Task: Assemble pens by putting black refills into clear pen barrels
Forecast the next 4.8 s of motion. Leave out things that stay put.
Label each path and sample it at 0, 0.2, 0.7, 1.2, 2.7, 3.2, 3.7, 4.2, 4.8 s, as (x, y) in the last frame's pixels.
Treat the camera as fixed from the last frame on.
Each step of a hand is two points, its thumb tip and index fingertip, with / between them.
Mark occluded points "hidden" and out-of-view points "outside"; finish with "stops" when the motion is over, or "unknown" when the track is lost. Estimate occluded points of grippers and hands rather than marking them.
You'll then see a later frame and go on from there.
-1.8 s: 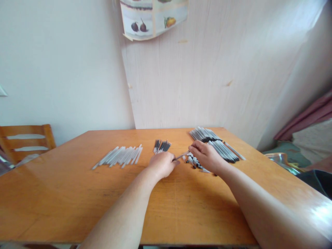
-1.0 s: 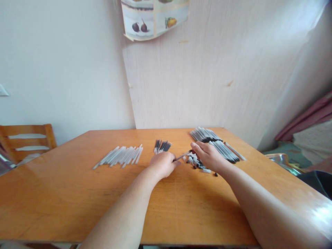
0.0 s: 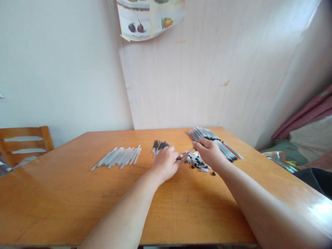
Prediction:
clear pen with black refill: (187, 153) (189, 152) (195, 145) (196, 148) (178, 152) (178, 152) (221, 139) hidden hidden
left hand: (184, 160)/(180, 162) (187, 159)/(181, 161) (176, 157)/(183, 151) (178, 160)/(179, 160) (172, 143)/(172, 149) (172, 143)/(173, 150) (173, 145)/(171, 144) (176, 149)/(174, 149) (175, 147)/(173, 148)
right hand: (194, 142)/(199, 150) (195, 141)/(200, 150) (206, 135)/(206, 139) (204, 137)/(203, 139) (182, 153)/(180, 156) (183, 153)/(181, 157) (216, 140)/(216, 143) (222, 146)/(224, 147) (219, 154)/(223, 160)

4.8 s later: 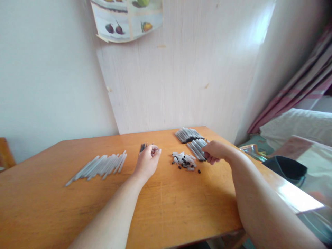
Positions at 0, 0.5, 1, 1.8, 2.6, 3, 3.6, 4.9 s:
left hand: (161, 150)/(159, 151) (161, 151)/(160, 152) (163, 155)/(163, 155) (143, 160)/(143, 159) (117, 160)/(114, 158) (119, 169)/(117, 169) (123, 159)/(123, 157) (126, 159)/(128, 154)
right hand: (203, 153)/(206, 158) (201, 149)/(204, 155) (190, 141)/(195, 149) (187, 143)/(191, 147) (184, 144)/(190, 152) (182, 146)/(189, 154) (186, 142)/(190, 151) (167, 157)/(165, 157)

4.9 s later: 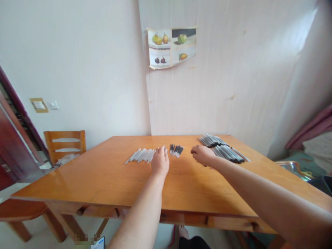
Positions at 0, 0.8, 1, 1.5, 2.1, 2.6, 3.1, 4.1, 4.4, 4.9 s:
clear pen barrel: (164, 150) (164, 151) (164, 152) (164, 152) (163, 151) (165, 152) (167, 152) (170, 153) (172, 154) (175, 155)
black pen refill: hidden hidden hidden hidden (177, 152) (172, 139) (173, 143) hidden hidden hidden
left hand: (165, 150)/(165, 147) (164, 151)/(165, 150) (165, 152)/(165, 151) (165, 152)/(166, 153) (164, 151)/(166, 151) (166, 151)/(168, 151) (169, 152)/(171, 152) (172, 153)/(174, 152) (173, 154)/(175, 153) (177, 157)/(179, 157)
right hand: (195, 154)/(192, 154) (187, 155)/(184, 154) (190, 156)/(186, 156) (189, 161)/(188, 160) (182, 157)/(179, 156) (175, 135)/(175, 138) (174, 139)/(176, 142) (201, 164)/(201, 164) (197, 163)/(195, 164) (182, 153)/(180, 151)

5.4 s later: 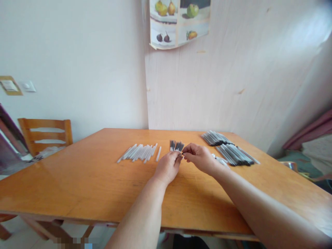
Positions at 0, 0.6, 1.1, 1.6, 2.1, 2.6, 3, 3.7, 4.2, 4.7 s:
right hand: (185, 156)/(183, 153) (185, 156)/(183, 154) (184, 157)/(182, 156) (184, 156)/(188, 160) (186, 156)/(188, 161) (187, 154)/(189, 158) (186, 154)/(188, 160) (186, 152)/(187, 160) (188, 150)/(188, 158) (189, 151)/(190, 159)

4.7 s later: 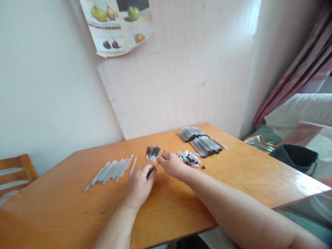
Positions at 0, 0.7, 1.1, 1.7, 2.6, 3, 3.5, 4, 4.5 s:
clear pen barrel: (153, 169) (145, 167) (146, 167) (146, 167) (140, 168) (138, 168) (137, 166) (138, 166) (140, 167)
small black end plug: hidden hidden hidden hidden (135, 155) (125, 159) hidden hidden hidden
clear pen cap: hidden hidden hidden hidden hidden (158, 167) (154, 170) (153, 172) (151, 170)
left hand: (155, 171)/(156, 170) (149, 168)/(149, 165) (149, 168)/(150, 165) (149, 168)/(150, 166) (141, 163)/(140, 162) (135, 161)/(134, 163) (132, 161)/(131, 163) (134, 161)/(134, 163) (135, 161)/(135, 163)
right hand: (158, 158)/(161, 166) (183, 159)/(184, 157) (180, 160)/(182, 158) (179, 161)/(179, 158) (164, 159)/(163, 157) (160, 165)/(160, 164) (157, 175)/(157, 171) (155, 177)/(156, 172) (154, 175)/(155, 171)

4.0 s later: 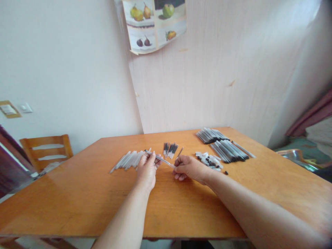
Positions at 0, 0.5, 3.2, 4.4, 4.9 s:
clear pen barrel: (159, 158) (161, 160) (170, 161) hidden hidden
left hand: (156, 153)/(155, 154) (157, 153)/(156, 155) (169, 163)/(174, 159) (173, 163)/(174, 157) (172, 163)/(173, 158)
right hand: (174, 171)/(175, 167) (173, 169)/(174, 166) outside (236, 148)/(238, 152) (237, 153)/(239, 154)

